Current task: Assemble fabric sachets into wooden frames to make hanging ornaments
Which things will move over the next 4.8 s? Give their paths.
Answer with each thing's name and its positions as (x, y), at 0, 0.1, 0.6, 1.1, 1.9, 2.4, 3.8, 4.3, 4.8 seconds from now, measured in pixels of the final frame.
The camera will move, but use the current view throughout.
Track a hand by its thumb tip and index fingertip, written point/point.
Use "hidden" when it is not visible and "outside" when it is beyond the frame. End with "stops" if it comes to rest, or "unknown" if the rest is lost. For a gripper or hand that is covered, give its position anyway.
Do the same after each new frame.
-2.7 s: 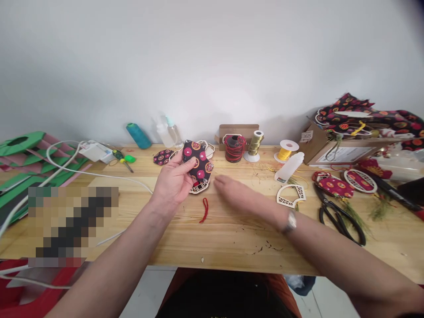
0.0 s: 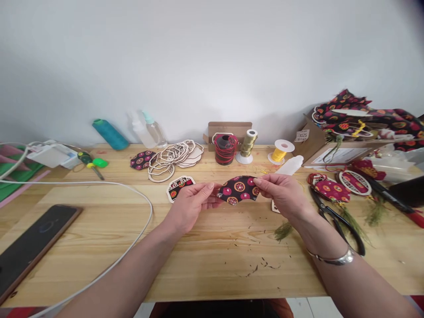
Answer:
fan-shaped black patterned fabric sachet: (238, 189) (238, 188) (239, 190) (237, 193) (236, 195) (235, 201) (234, 205) stops
left hand: (217, 184)/(222, 186) (217, 185)/(222, 186) (223, 192)/(223, 188) (224, 196)/(222, 192) (224, 197)/(221, 193) (218, 200)/(223, 198) (217, 202)/(222, 203) (216, 203)/(221, 203) (227, 208)/(220, 181)
right hand: (253, 180)/(255, 187) (254, 179)/(256, 187) (253, 179)/(257, 188) (249, 184)/(253, 191) (251, 188)/(252, 192) (251, 195)/(250, 199) (254, 198)/(250, 203) (253, 200)/(249, 205) (250, 202)/(249, 196)

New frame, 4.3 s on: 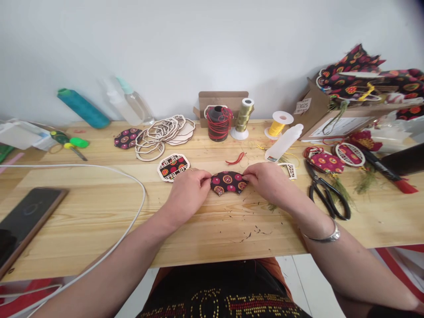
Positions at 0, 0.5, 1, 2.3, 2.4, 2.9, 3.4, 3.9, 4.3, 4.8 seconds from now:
left hand: (209, 179)/(214, 179) (220, 183)/(212, 157) (222, 190)/(218, 161) (221, 191)/(218, 165) (221, 192)/(218, 166) (222, 194)/(219, 165) (222, 194)/(220, 167) (222, 194)/(221, 167) (225, 189)/(219, 167) (212, 173)/(218, 165)
right hand: (246, 175)/(243, 180) (244, 177)/(243, 171) (235, 186)/(243, 176) (236, 188)/(244, 181) (236, 189)/(245, 183) (236, 191)/(244, 184) (235, 191)/(245, 185) (249, 159)/(256, 175) (282, 136)/(272, 153) (291, 179)/(287, 181)

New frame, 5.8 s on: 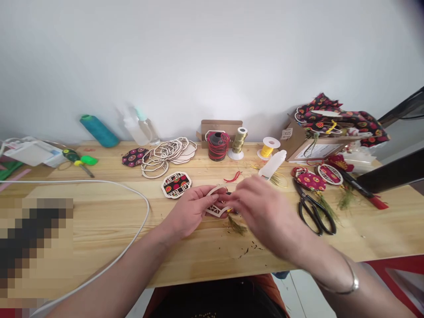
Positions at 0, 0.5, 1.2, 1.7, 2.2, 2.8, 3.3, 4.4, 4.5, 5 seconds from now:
fan-shaped wooden frame with green tassel: (220, 201) (228, 215) (224, 202) (223, 201) (222, 199) (200, 181) (218, 221) (221, 204) stops
short red cord loop: (233, 178) (227, 180) (244, 183) (234, 177) (226, 174) (226, 174) (225, 174) (224, 174) (226, 175) (221, 184)
left hand: (225, 194)/(229, 191) (226, 200)/(230, 200) (219, 189)/(223, 190) (217, 187)/(216, 188) (216, 186)/(214, 186) (195, 172)/(194, 174) (215, 194)/(213, 198) (214, 188)/(215, 190) stops
right hand: (233, 195)/(232, 200) (230, 180)/(227, 182) (235, 175)/(237, 179) (234, 176)/(234, 179) (228, 186)/(223, 189) (242, 260)/(252, 254) (231, 181)/(227, 182) (224, 172)/(225, 178) (225, 173)/(227, 180) (224, 188)/(226, 195)

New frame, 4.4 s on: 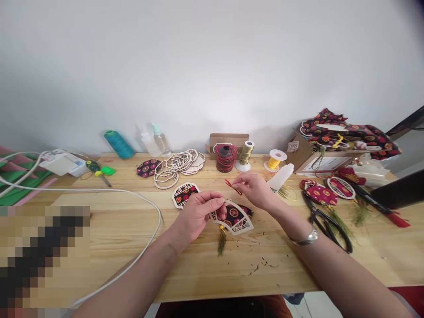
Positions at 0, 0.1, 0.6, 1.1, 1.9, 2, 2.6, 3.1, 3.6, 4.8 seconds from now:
short red cord loop: (233, 186) (236, 187) (232, 197) (233, 196) (231, 197) (231, 197) (235, 201) (237, 200) (237, 199) (241, 202)
left hand: (224, 200)/(225, 202) (225, 200)/(225, 201) (226, 198)/(223, 200) (229, 201)/(227, 197) (230, 202)/(228, 199) (230, 202)/(228, 199) (229, 205)/(227, 201) (229, 205)/(228, 199) (229, 207)/(229, 199) (228, 206)/(232, 193)
right hand: (233, 184)/(234, 190) (234, 185)/(236, 192) (233, 200)/(235, 207) (232, 199)/(235, 206) (232, 201)/(232, 208) (232, 200)/(230, 207) (233, 202)/(232, 207) (235, 201)/(235, 210) (238, 199)/(239, 211) (239, 201)/(242, 212)

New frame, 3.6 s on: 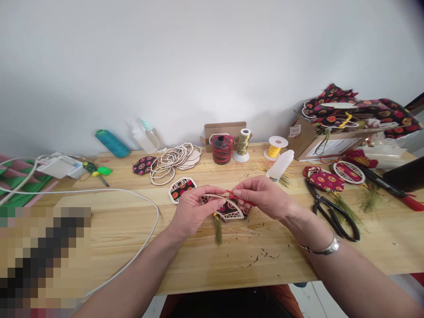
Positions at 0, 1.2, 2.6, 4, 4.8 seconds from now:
fan-shaped wooden frame with green tassel: (223, 207) (231, 214) (229, 211) stops
right hand: (232, 193)/(235, 204) (233, 195)/(237, 205) (233, 194)/(236, 203) (234, 196)/(229, 197) (236, 191)/(235, 198)

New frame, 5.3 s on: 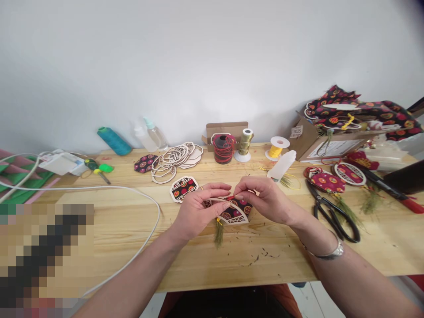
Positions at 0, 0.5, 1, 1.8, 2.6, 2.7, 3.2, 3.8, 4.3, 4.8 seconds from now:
fan-shaped wooden frame with green tassel: (228, 210) (227, 210) (227, 209) (227, 208) (230, 172) (228, 174) (223, 181) stops
short red cord loop: (231, 197) (233, 199) (232, 198) (229, 198) (242, 177) (236, 180) (225, 191) stops
right hand: (239, 193)/(236, 200) (238, 194)/(235, 201) (237, 195)/(234, 202) (235, 199)/(230, 201) (245, 181)/(242, 182) (244, 186)/(238, 185) (237, 198)/(229, 198) (234, 199)/(230, 199) (236, 195)/(228, 194) (232, 192)/(228, 192)

